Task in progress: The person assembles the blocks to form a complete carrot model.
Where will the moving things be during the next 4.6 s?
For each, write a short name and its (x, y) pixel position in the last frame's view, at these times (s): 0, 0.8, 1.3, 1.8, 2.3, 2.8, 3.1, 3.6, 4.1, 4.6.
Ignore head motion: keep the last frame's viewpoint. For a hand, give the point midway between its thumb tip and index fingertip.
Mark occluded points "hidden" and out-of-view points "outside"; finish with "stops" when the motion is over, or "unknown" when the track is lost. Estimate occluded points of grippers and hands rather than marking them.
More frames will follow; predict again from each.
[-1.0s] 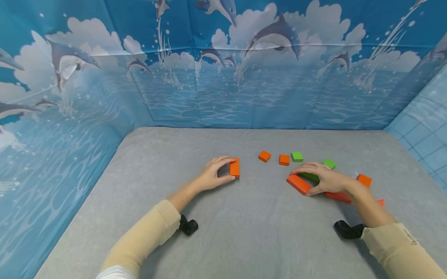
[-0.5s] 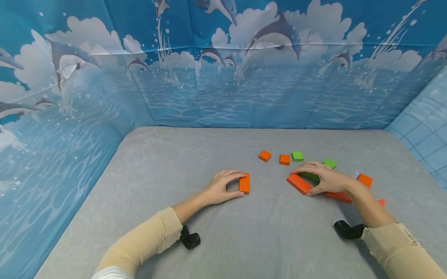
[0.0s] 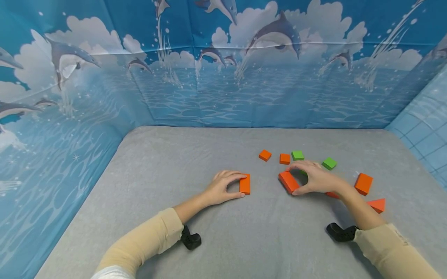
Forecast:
red-orange rectangular block: (289, 182) (256, 183) stops
orange rectangular block: (363, 184) (363, 184) (363, 184) (363, 184) (363, 184) (362, 183) (362, 183) (326, 170) (273, 180) (265, 184)
right hand: (295, 181) (262, 185) (262, 185) (280, 170) (359, 164) (370, 182) (370, 183) (334, 170) (280, 180) (271, 185)

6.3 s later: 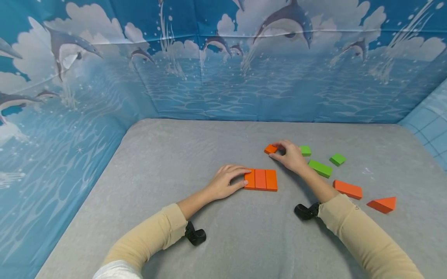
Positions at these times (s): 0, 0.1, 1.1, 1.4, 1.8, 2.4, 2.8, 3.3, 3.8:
small orange square block: (271, 150) (270, 150) (258, 192) stops
right hand: (279, 151) (278, 150) (265, 192) (263, 194) (264, 195) (271, 176) (294, 150) (298, 153) (294, 151)

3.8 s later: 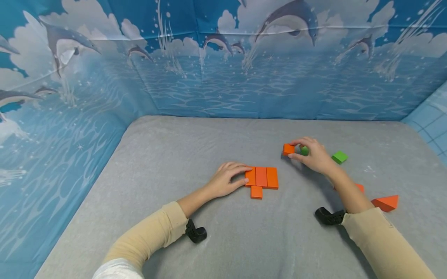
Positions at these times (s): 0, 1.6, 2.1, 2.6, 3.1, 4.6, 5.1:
small orange square block: (289, 150) (268, 192) stops
red-orange rectangular block: (360, 188) (360, 188) (360, 188) (360, 188) (350, 185) (263, 205) (262, 204)
right hand: (295, 151) (275, 194) (302, 179) (359, 184) (362, 190) (276, 208) (275, 206)

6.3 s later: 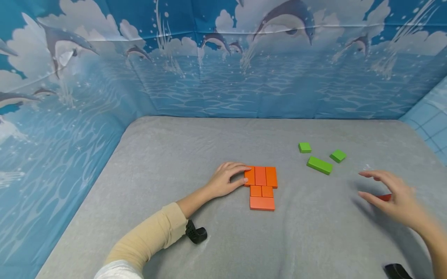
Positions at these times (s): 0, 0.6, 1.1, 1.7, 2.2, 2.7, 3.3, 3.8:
orange triangular block: (385, 198) (385, 202) (370, 200) (283, 209) (264, 215) stops
right hand: (364, 185) (390, 202) (375, 202) (290, 211) (271, 217) stops

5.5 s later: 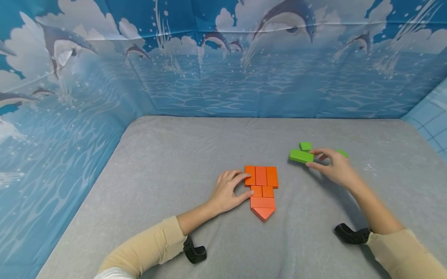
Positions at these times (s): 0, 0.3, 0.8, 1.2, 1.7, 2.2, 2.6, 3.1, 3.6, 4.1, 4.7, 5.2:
long green block: (302, 157) (272, 156) (262, 160) stops
small green square block: (306, 146) (306, 146) (306, 146) (306, 146) (306, 146) (306, 146) (306, 145) (297, 145) (274, 153) (272, 155) stops
right hand: (314, 158) (286, 156) (274, 159) (273, 160) (273, 159) (307, 139) (313, 144) (304, 145) (282, 153) (280, 156) (288, 150) (345, 149)

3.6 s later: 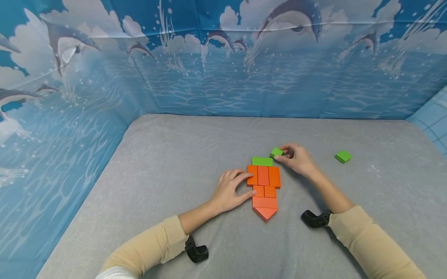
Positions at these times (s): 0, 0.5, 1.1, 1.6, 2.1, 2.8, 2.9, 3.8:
small green square block: (343, 157) (343, 157) (343, 157) (343, 157) (344, 157) (282, 142) (273, 145) (251, 153)
right hand: (285, 153) (283, 157) (291, 150) (349, 149) (353, 157) (290, 143) (281, 144) (259, 152)

